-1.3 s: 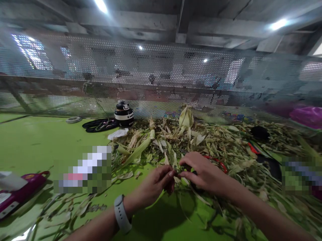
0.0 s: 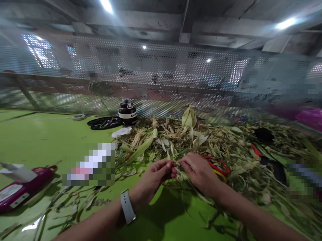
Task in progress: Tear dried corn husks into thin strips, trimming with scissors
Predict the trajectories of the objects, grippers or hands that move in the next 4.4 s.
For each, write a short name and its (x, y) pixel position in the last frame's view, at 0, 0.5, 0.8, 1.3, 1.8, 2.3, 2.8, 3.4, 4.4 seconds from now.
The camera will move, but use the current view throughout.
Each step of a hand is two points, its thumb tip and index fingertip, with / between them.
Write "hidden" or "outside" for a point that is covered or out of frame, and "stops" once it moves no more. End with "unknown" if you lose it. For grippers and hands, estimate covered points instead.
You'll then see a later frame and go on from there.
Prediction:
bunch of dried corn husk strips: (179, 171) (180, 174) (180, 173) (174, 171) (174, 173) (174, 168) (172, 171) (170, 174) (174, 169)
left hand: (175, 165)/(176, 168) (179, 169)/(177, 177) (179, 170)/(178, 177) (173, 163)/(174, 164) (175, 168)/(174, 165) (154, 148)/(155, 147) (149, 143)/(149, 143) (149, 144)/(149, 144) (147, 142)/(146, 141)
right hand: (180, 163)/(181, 169) (187, 161)/(182, 155) (187, 162)/(181, 148) (177, 169)/(176, 167) (173, 168)/(173, 173) (197, 142)/(197, 145) (195, 153)/(195, 155) (181, 191)/(185, 184) (194, 142)/(194, 145)

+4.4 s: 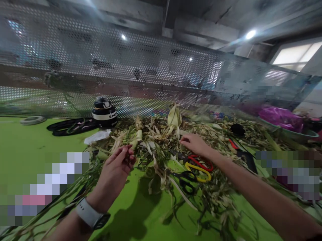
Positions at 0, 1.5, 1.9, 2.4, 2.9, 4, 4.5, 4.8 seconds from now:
bunch of dried corn husk strips: (162, 174) (156, 173) (160, 180) (163, 177) (159, 177) (151, 175) (156, 170) (152, 175)
left hand: (129, 148)/(128, 148) (145, 156)/(145, 156) (153, 166)/(153, 167) (156, 168)/(155, 169) (152, 168)/(155, 174) (145, 170)/(150, 175) (140, 151)/(139, 160) (150, 163)/(148, 172)
right hand: (181, 142)/(181, 145) (161, 165)/(165, 165) (159, 164)/(160, 163) (161, 163)/(163, 162) (179, 159)/(180, 161) (161, 178)/(151, 183) (157, 157)/(159, 163) (155, 166)/(153, 173)

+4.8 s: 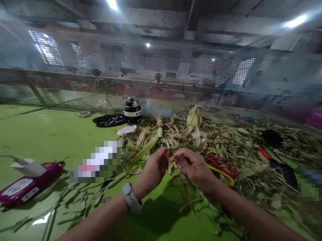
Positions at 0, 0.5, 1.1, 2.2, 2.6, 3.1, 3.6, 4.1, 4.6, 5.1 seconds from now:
bunch of dried corn husk strips: (173, 166) (179, 170) (172, 166) (170, 167) (172, 168) (183, 171) (188, 175) (186, 174) (186, 175) (187, 180)
left hand: (171, 156)/(169, 163) (172, 167)/(177, 171) (167, 149)/(166, 158) (172, 156)/(172, 159) (172, 159)/(172, 163) (181, 168)/(185, 164) (185, 171)/(187, 171) (184, 169)/(177, 176) (183, 174)/(183, 176) (187, 178)/(187, 174)
right hand: (177, 157)/(174, 164) (179, 162)/(178, 166) (173, 164)/(173, 166) (172, 165)/(173, 173) (176, 168)/(172, 170) (181, 155)/(183, 164) (183, 156)/(184, 164) (184, 164)/(183, 164) (189, 170)/(186, 172) (189, 172)/(188, 173)

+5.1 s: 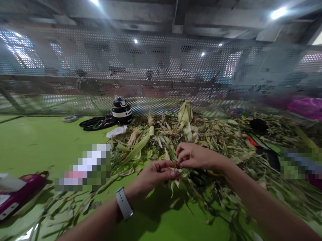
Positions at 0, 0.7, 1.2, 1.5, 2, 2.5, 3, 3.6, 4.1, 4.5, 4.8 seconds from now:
bunch of dried corn husk strips: (179, 175) (179, 179) (182, 181) (179, 186) (178, 185) (179, 186) (179, 188) (175, 185) (177, 178) (177, 173) (176, 172)
left hand: (178, 173)/(179, 170) (182, 182)/(180, 188) (180, 181)/(175, 181) (179, 180)/(176, 180) (175, 179)/(177, 180) (175, 176)/(177, 179) (177, 183)/(177, 180) (170, 185)/(176, 181) (172, 177)/(178, 175) (174, 171)/(177, 168) (173, 170)/(175, 165)
right hand: (180, 167)/(180, 168) (167, 161)/(172, 162) (185, 164)/(181, 164) (185, 184)/(179, 181) (183, 178)/(179, 180) (185, 181)/(183, 185) (188, 189)/(184, 194) (183, 189)/(176, 176) (184, 179)/(178, 175) (180, 177)/(172, 170) (186, 158)/(183, 152)

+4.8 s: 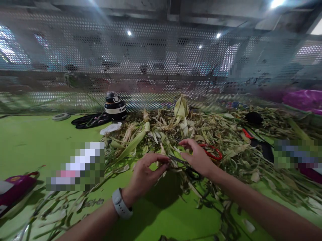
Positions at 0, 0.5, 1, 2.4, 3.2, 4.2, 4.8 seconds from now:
bunch of dried corn husk strips: (171, 167) (170, 165) (172, 166) (171, 166) (171, 167) (174, 175) (169, 169)
left hand: (168, 166)/(170, 161) (168, 164)/(170, 161) (168, 163)/(168, 160) (164, 160)/(166, 155) (165, 157)/(165, 154) (172, 165)/(172, 166) (166, 159)/(166, 155)
right hand: (181, 153)/(178, 147) (173, 168)/(169, 163) (180, 159)/(175, 162) (175, 165)/(174, 167) (178, 164)/(180, 164) (174, 175)/(168, 173) (170, 172)/(171, 167)

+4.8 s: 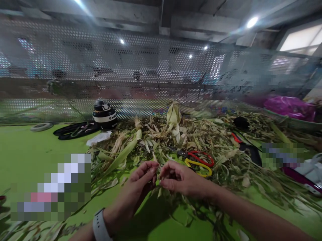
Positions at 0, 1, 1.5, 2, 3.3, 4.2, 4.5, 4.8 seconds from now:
bunch of dried corn husk strips: (160, 181) (164, 181) (164, 183) (163, 187) (165, 180) (169, 196) (165, 180) (167, 176)
left hand: (158, 170)/(158, 166) (160, 172)/(159, 163) (161, 180)/(163, 164) unknown
right hand: (162, 184)/(163, 179) (168, 178)/(169, 180) (167, 183)/(167, 183) (170, 190)/(166, 193) (167, 173)/(168, 174) (161, 187)/(165, 189) (165, 169)/(169, 174) (173, 169)/(176, 170)

